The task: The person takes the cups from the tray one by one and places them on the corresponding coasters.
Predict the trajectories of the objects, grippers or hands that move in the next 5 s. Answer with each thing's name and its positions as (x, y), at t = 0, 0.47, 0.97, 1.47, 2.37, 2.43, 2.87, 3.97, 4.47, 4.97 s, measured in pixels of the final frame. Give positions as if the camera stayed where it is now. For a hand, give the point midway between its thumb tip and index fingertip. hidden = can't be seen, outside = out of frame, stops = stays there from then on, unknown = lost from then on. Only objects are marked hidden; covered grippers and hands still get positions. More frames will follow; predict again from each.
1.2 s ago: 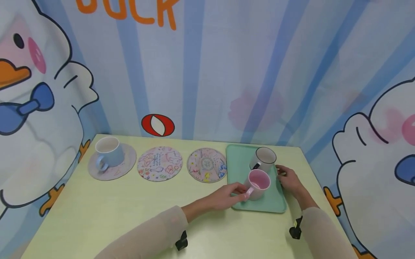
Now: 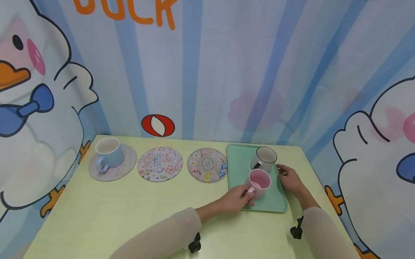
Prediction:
pink mug: (259, 183) (259, 183) (258, 183) (257, 183) (250, 176) (249, 176) (243, 174) (229, 164) (225, 160) (217, 153)
left hand: (250, 191) (250, 189) (248, 186) (247, 185) (240, 179) (239, 179) (234, 178) (221, 170) (216, 166) (210, 159)

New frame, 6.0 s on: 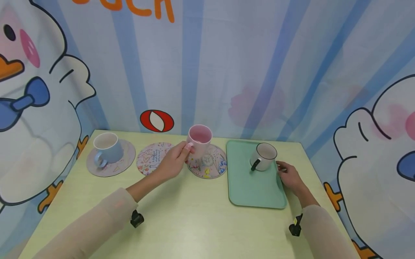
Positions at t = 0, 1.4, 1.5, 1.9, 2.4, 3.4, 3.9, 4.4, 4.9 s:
pink mug: (199, 140) (175, 136) (174, 136) (169, 135) (164, 138) (159, 147) stops
left hand: (193, 148) (173, 143) (172, 142) (167, 142) (164, 144) (159, 152) (158, 155) stops

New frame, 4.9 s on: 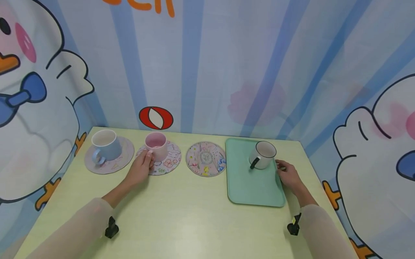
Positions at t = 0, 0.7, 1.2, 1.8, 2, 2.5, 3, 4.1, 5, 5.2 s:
left hand: (156, 154) (154, 152) (149, 149) (152, 144) (154, 143) (164, 142) (177, 142) (199, 143) (219, 150) (221, 152)

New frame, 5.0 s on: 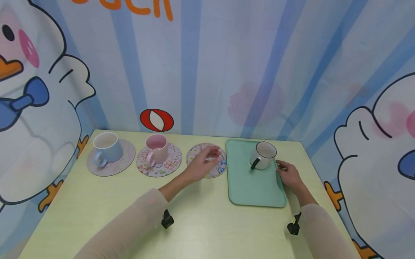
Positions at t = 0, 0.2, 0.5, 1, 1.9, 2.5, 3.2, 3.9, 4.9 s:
white mug with black rim and handle: (264, 155) (264, 155) (264, 155) (264, 155) (264, 155) (264, 155) (264, 155) (260, 161) (258, 165)
left hand: (219, 151) (221, 153) (226, 154) (237, 155) (242, 156) (249, 157) (253, 159) (252, 167) (249, 170)

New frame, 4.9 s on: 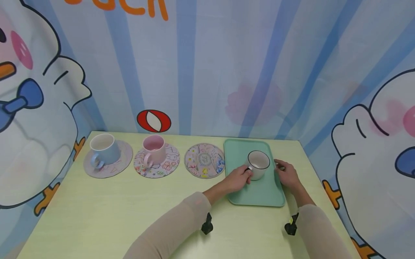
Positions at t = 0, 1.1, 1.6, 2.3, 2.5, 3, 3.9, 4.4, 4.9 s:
white mug with black rim and handle: (257, 165) (257, 157) (256, 158) (249, 156) (246, 155) (242, 151) (228, 146) (222, 147) (214, 147)
left hand: (248, 169) (245, 159) (244, 161) (237, 157) (234, 157) (231, 153) (217, 148) (213, 148) (207, 149)

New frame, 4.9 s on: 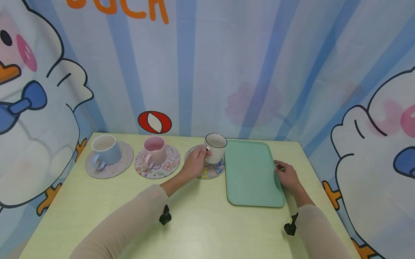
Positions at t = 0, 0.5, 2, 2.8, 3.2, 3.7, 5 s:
left hand: (207, 149) (203, 150) (207, 159) stops

